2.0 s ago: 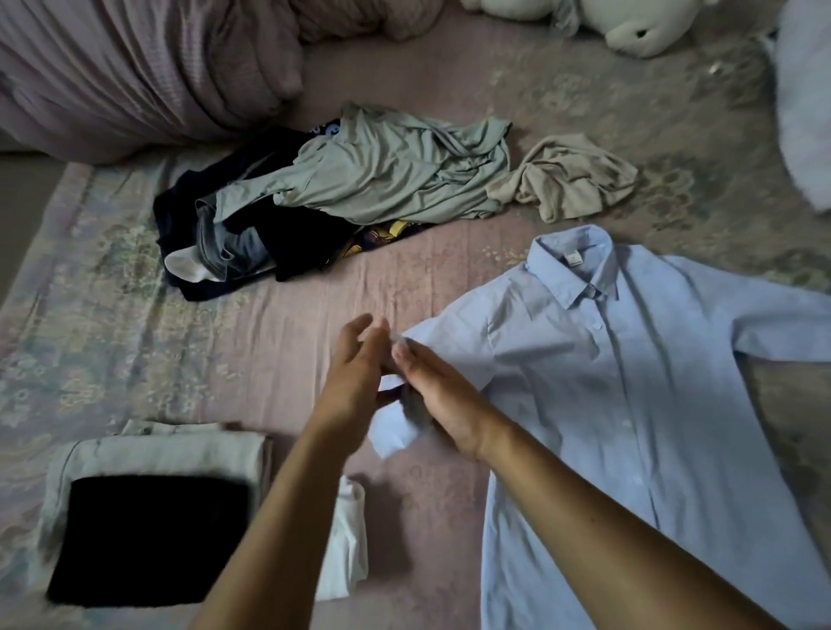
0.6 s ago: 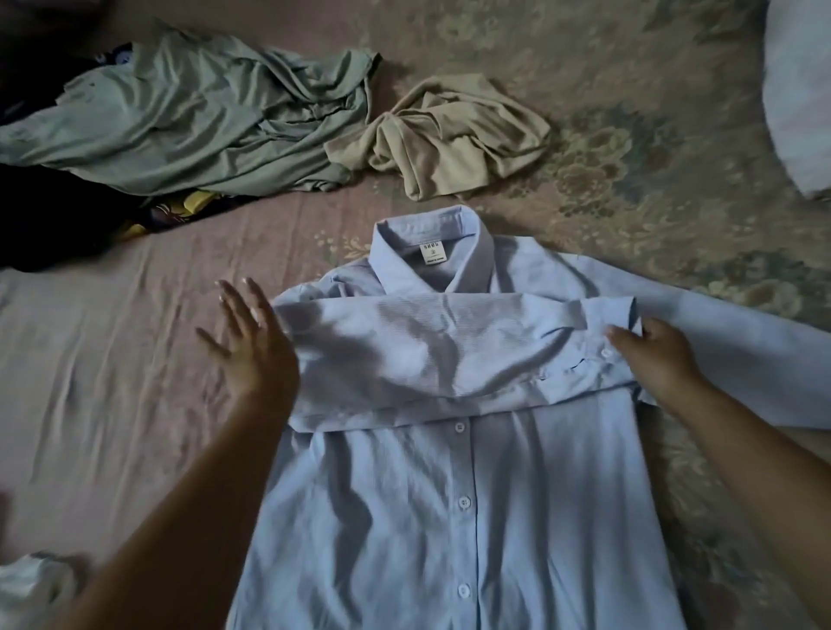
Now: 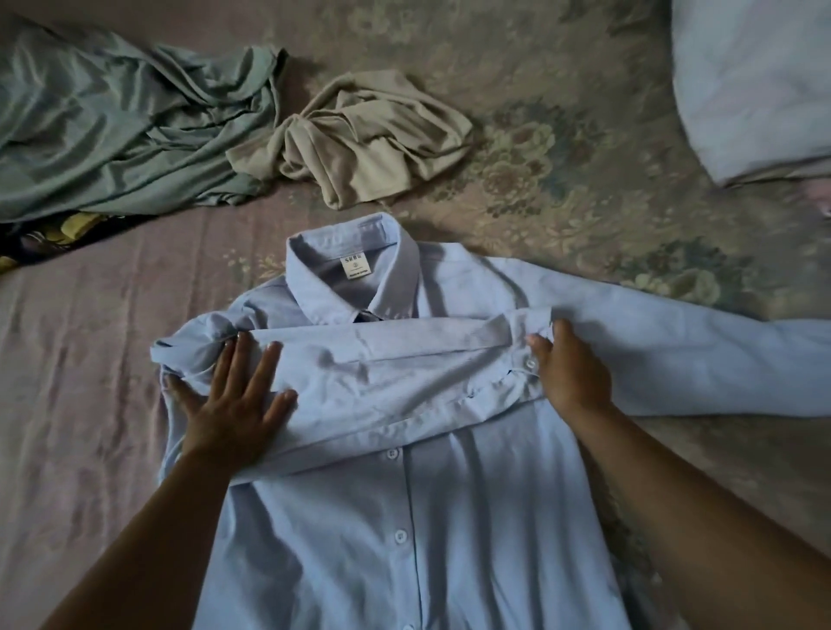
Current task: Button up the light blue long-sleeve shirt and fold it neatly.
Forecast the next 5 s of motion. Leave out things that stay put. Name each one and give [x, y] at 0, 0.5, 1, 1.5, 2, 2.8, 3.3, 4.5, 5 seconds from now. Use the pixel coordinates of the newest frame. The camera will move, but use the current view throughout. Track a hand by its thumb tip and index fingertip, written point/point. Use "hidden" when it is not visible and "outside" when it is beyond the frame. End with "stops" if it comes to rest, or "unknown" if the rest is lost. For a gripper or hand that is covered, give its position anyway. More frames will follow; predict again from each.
light blue long-sleeve shirt: [396, 461] [385, 460] [469, 401] [500, 395] [478, 448] [369, 529] [376, 479] [385, 468] [379, 456]
left hand: [295, 390]/[277, 348] [470, 378]/[464, 344] [677, 407]/[655, 364] [680, 413]/[671, 360] [724, 389]/[670, 351] [125, 387]/[104, 425] [142, 368]/[156, 374] [245, 383]/[224, 351] [264, 393]/[267, 351]
right hand: [533, 333]/[553, 338] [526, 375]/[524, 344] outside outside outside [456, 447]/[444, 423] [461, 370]/[490, 316] [435, 376]/[451, 333] [434, 384]/[433, 332]

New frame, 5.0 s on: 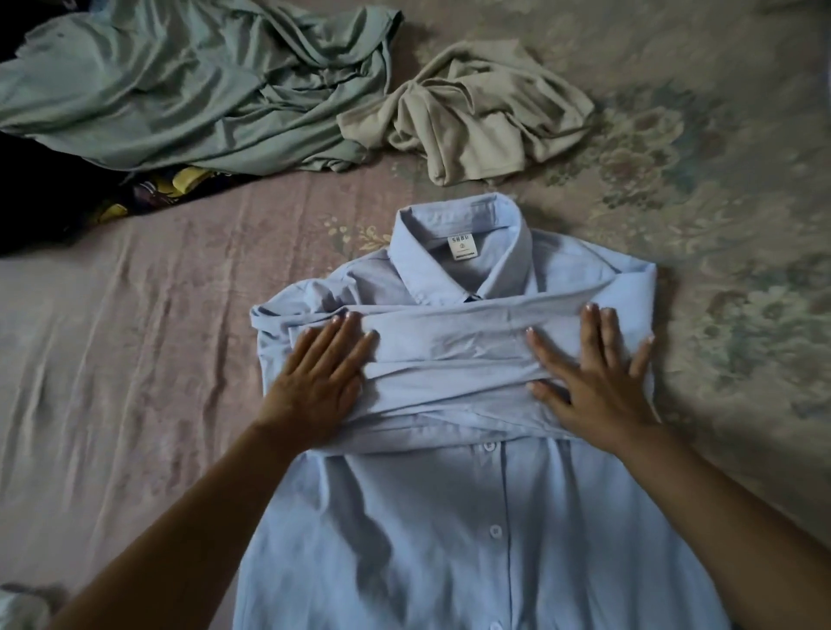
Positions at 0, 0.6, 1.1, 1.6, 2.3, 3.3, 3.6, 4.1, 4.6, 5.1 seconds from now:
light blue long-sleeve shirt: [474, 448] [477, 484] [485, 519] [503, 573] [570, 536] [583, 555] [600, 568] [572, 517] [606, 595] outside
left hand: [360, 369]/[365, 326] [356, 400]/[334, 357] [295, 371]/[323, 361] [327, 345]/[328, 367] [630, 370]/[625, 352] [603, 487]/[672, 506] [649, 449]/[659, 461] outside outside outside
right hand: [533, 380]/[535, 325] [488, 401]/[503, 349] [244, 501]/[326, 424] [311, 523]/[342, 491] [661, 606]/outside outside outside outside outside outside

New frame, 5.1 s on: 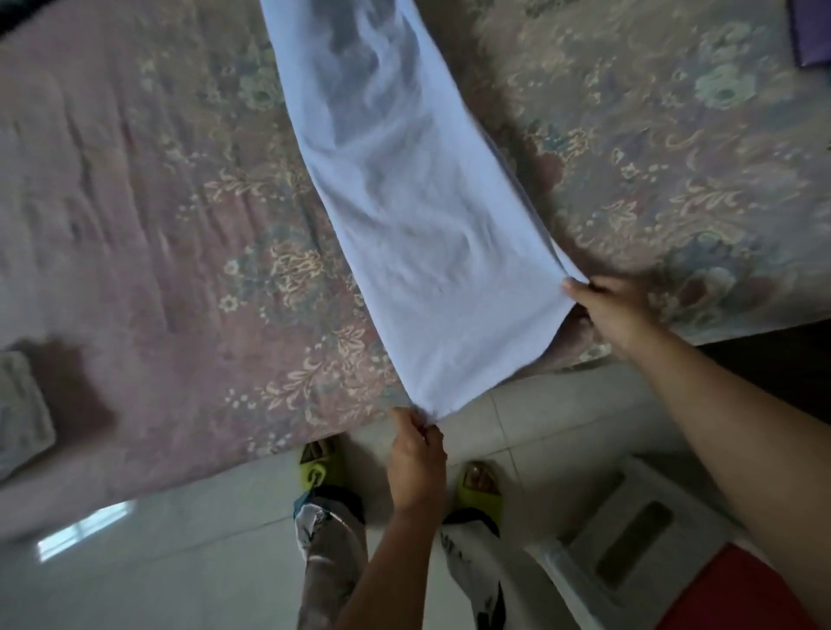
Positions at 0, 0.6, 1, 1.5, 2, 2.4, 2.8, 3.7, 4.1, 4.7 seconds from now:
light blue long-sleeve shirt: [409, 195] [400, 173] [406, 182] [385, 125] [364, 65] [372, 93] [367, 83] [353, 47] [370, 83] [373, 72]
left hand: [426, 428]/[425, 427] [467, 350]/[454, 313] [404, 143]/[387, 94] [362, 58]/[343, 38] outside outside outside outside [332, 13]/outside outside
right hand: [561, 280]/[565, 289] [474, 267]/[480, 232] [434, 176]/[455, 151] [407, 62]/[427, 43] outside outside outside outside [346, 28]/[352, 11] outside

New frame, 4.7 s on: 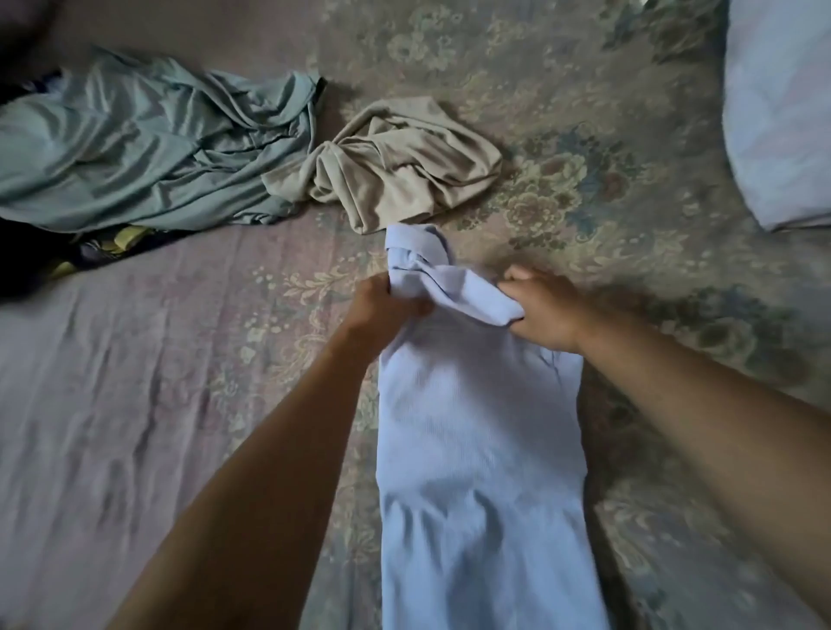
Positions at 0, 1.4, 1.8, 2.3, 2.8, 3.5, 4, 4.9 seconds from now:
light blue long-sleeve shirt: [483, 461] outside outside outside [488, 595] [483, 629] outside outside
left hand: [431, 304]/[415, 287] [401, 480]/[410, 492] [420, 560]/[391, 489] [488, 615]/[477, 548] [460, 519]/[456, 463] [425, 621]/[406, 594] outside [429, 590]/[390, 532]
right hand: [511, 320]/[506, 306] [528, 528]/[504, 525] [511, 584]/[491, 542] [498, 559]/[482, 490] [471, 439]/[480, 380] outside [607, 626]/outside [550, 610]/[566, 548]

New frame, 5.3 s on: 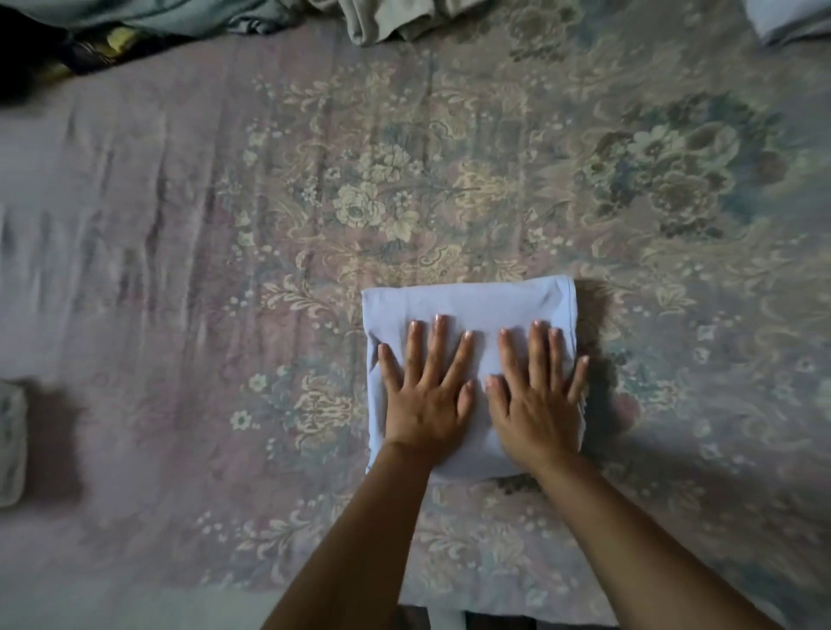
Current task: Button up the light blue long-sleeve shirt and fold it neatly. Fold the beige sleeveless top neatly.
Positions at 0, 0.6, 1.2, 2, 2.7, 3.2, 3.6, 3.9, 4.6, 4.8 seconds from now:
light blue long-sleeve shirt: [471, 374] [471, 367] outside [56, 407] [22, 434] [107, 407] [98, 411] outside outside outside
small folded white garment: [12, 443] [12, 443] [12, 443] outside outside [96, 410] [58, 420] outside outside outside
left hand: [471, 383]/[461, 334] [426, 420]/[444, 399] outside/[9, 383] [18, 536]/outside outside [70, 400]/[53, 386] [44, 408]/[44, 386] outside outside outside/[14, 291]
right hand: [489, 376]/[509, 332] [503, 418]/[488, 378] [141, 372]/[108, 348] [154, 498]/[106, 433] [125, 494]/[151, 432] [105, 395]/[252, 388] [74, 406]/[165, 389] outside/[30, 401] outside [60, 318]/[74, 260]

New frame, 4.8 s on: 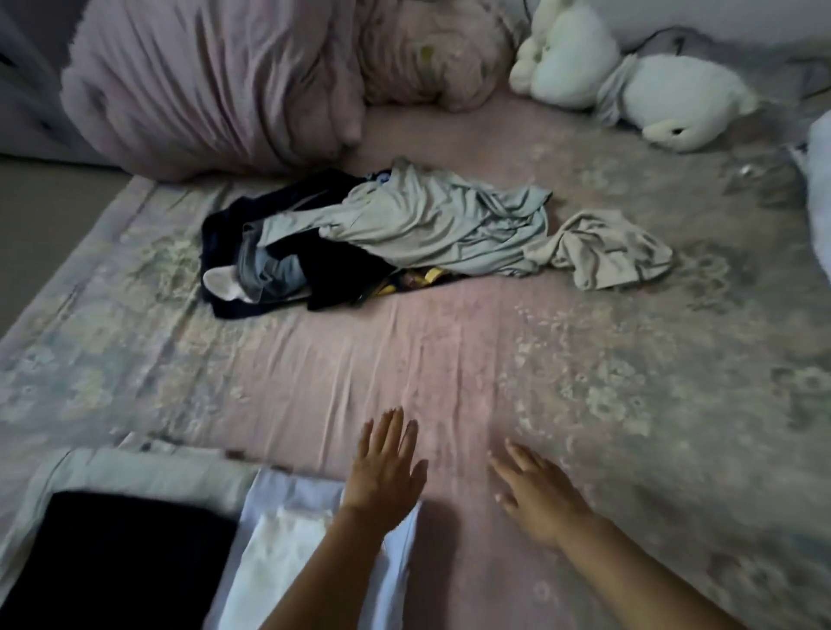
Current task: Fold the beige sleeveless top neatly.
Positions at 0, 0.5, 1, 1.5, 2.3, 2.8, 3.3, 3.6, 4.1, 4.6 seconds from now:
beige sleeveless top: [605, 248] [605, 248] [602, 254] [646, 364] hidden hidden hidden hidden hidden hidden
left hand: [415, 478]/[403, 455] [512, 350]/[499, 319] [510, 344]/[498, 316] [603, 338]/[563, 315] unknown
right hand: [485, 490]/[476, 442] [594, 298]/[590, 263] [606, 303]/[602, 297] [690, 328]/[676, 331] unknown

